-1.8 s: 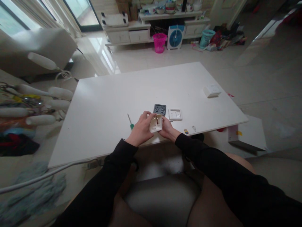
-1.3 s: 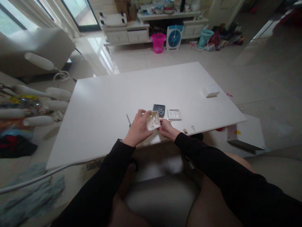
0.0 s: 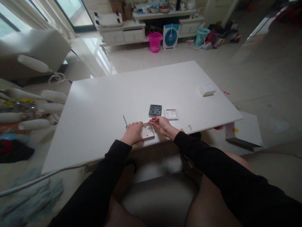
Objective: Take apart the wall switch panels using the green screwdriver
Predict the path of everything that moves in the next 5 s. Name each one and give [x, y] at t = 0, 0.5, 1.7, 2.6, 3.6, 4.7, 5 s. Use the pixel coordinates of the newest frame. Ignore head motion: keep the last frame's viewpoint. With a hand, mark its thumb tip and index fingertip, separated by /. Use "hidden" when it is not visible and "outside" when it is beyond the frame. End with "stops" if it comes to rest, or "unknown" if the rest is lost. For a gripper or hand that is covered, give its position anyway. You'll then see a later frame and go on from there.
small metal screw: [151, 122] [147, 125] hidden [145, 124] [144, 123] [158, 118] [158, 122]
left hand: [143, 139]/[143, 126] [145, 128]/[147, 128] [145, 127]/[145, 129] stops
right hand: [154, 121]/[154, 116] [149, 125]/[148, 121] [148, 128]/[146, 124] [146, 127]/[148, 122] [145, 124]/[149, 120] [160, 117]/[158, 116] [160, 123]/[158, 122]

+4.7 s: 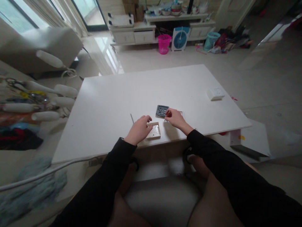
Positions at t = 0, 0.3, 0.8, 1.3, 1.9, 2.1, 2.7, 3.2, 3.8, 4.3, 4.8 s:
left hand: [152, 125]/[152, 123] [152, 125]/[152, 124] [152, 125]/[152, 124] [153, 126]/[153, 126] [156, 130]/[159, 129] [167, 138]/[168, 137] [143, 127]/[143, 124] [143, 124]/[143, 122] [146, 115]/[147, 114] [160, 116]/[158, 114] [156, 122]/[154, 118]
right hand: [166, 118]/[165, 116] [166, 124]/[164, 123] [167, 122]/[165, 122] [167, 122]/[165, 121] [169, 119]/[163, 111] [171, 129]/[164, 124] [172, 130]/[167, 127] [170, 130]/[164, 124] [170, 113]/[168, 109] [165, 122]/[165, 117] [165, 123]/[164, 118]

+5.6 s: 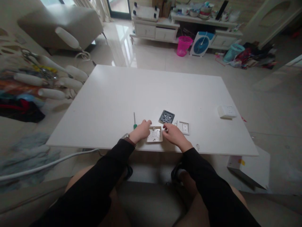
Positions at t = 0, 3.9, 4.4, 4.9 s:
white plastic switch back box: [155, 134] [162, 136] stops
left hand: [146, 130]/[151, 125] [179, 156]/[182, 153] [160, 160]/[168, 167] [158, 142]/[160, 142]
right hand: [164, 131]/[163, 130] [179, 127]/[177, 124] [182, 128]/[179, 125] [171, 129]/[170, 121]

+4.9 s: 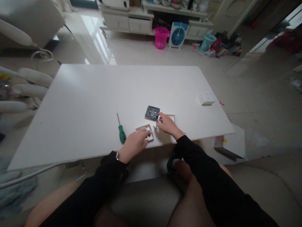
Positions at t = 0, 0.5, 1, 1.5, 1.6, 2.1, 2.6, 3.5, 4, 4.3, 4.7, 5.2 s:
white plastic switch back box: [146, 132] [144, 134] [143, 134] [139, 129] [138, 129] [131, 135] [131, 135] [131, 135] [131, 135] [131, 135] [134, 135] [136, 136]
dark switch mechanism plate: [152, 113] [153, 113] [153, 114] [155, 115] [155, 113] [147, 114] [146, 121] [146, 126] [145, 124] [145, 124] [143, 125] [143, 126]
left hand: [146, 139]/[149, 138] [139, 136]/[139, 135] [138, 137]/[139, 135] [138, 133]/[138, 126] [138, 130]/[137, 125] [140, 118]/[140, 115] [141, 120]/[140, 119] [144, 123]/[140, 123] [143, 127]/[139, 122] [142, 127]/[140, 121] [142, 134]/[140, 120] [143, 133]/[140, 125]
right hand: [158, 123]/[156, 116] [155, 120]/[155, 117] [156, 117]/[157, 117] [158, 118]/[163, 116] [159, 117]/[164, 115] [153, 120]/[156, 113] [149, 121]/[154, 120] [147, 122]/[156, 124] [147, 127]/[152, 122] [147, 128]/[152, 121] [146, 129]/[149, 121] [148, 130]/[148, 122]

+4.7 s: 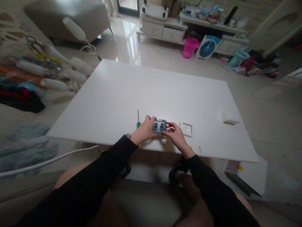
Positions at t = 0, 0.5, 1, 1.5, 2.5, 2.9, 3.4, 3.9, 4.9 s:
left hand: [157, 136]/[157, 122] [157, 135]/[156, 126] [156, 135]/[156, 126] [154, 136]/[158, 125] [154, 135]/[158, 125] [154, 136]/[157, 127] [154, 136]/[157, 127] [154, 137]/[158, 127] [158, 137]/[160, 129]
right hand: [162, 132]/[166, 124] [163, 134]/[165, 126] [163, 135]/[162, 128] [162, 136]/[161, 126] [162, 136]/[160, 126] [161, 138]/[160, 128] [162, 138]/[160, 128] [180, 133]/[175, 127] [164, 140]/[161, 126]

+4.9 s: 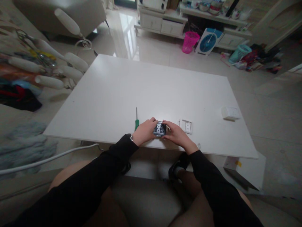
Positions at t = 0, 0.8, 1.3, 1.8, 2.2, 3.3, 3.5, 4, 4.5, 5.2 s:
green screwdriver: [137, 122] [137, 122] [137, 119] [147, 112] [152, 109] [147, 103] stops
left hand: [157, 135]/[159, 127] [158, 136]/[158, 117] [142, 126]/[142, 124] [147, 117]/[149, 116] [154, 117]/[151, 109] [144, 99]/[140, 94] [144, 100]/[140, 94] stops
right hand: [164, 137]/[160, 123] [170, 129]/[168, 130] [170, 132]/[167, 133] [170, 132]/[168, 132] [172, 122]/[173, 120] [169, 120]/[173, 118] stops

